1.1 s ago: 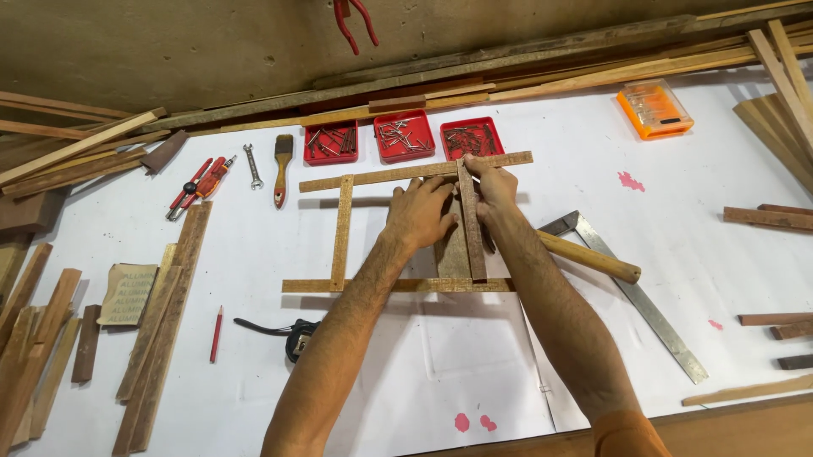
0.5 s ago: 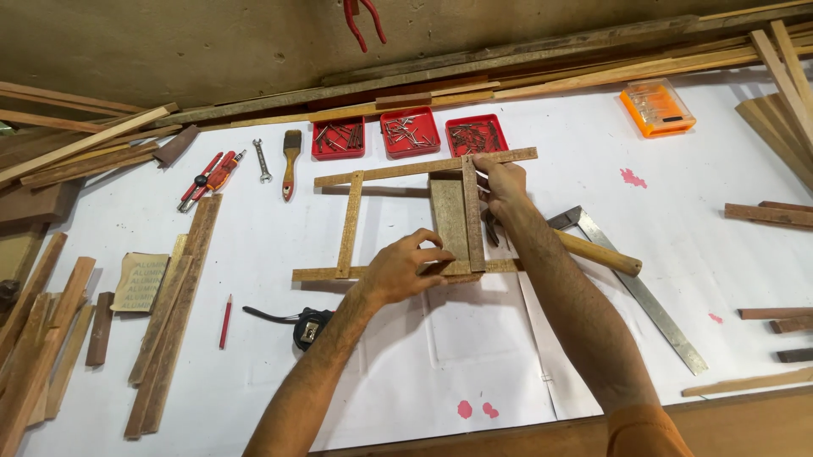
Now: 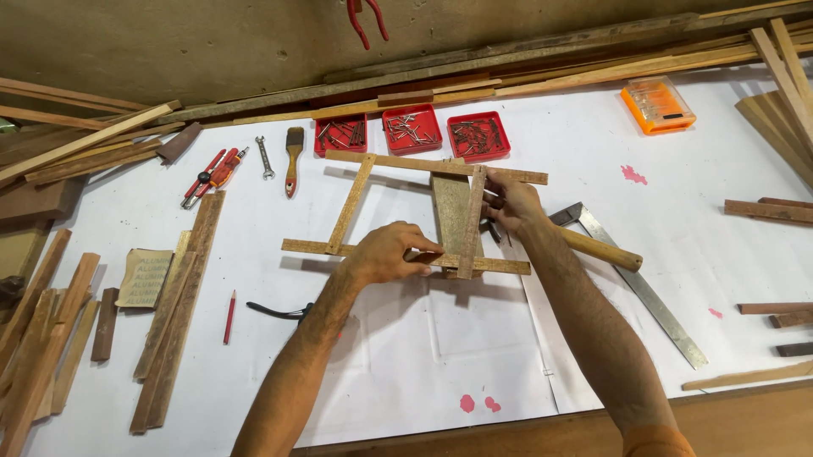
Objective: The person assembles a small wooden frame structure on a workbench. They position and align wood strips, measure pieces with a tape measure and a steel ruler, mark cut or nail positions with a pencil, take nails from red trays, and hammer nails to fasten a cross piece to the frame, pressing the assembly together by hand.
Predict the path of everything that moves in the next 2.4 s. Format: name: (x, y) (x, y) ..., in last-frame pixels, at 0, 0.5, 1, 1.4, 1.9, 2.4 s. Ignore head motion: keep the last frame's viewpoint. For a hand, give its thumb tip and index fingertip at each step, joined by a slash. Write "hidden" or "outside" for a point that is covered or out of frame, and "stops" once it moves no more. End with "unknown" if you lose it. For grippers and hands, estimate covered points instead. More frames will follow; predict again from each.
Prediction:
dark wooden cross piece: (473, 222) (463, 224) (474, 214) (474, 210) (480, 210) (484, 209)
left hand: (430, 275)/(442, 249) (452, 204)/(450, 191) (473, 194)/(451, 177) (479, 191)/(457, 176) (482, 202)/(460, 178) (483, 207)/(461, 179)
right hand: (492, 171)/(485, 176) (476, 172)/(475, 185) (482, 160)/(473, 175) (472, 170)/(474, 178) stops

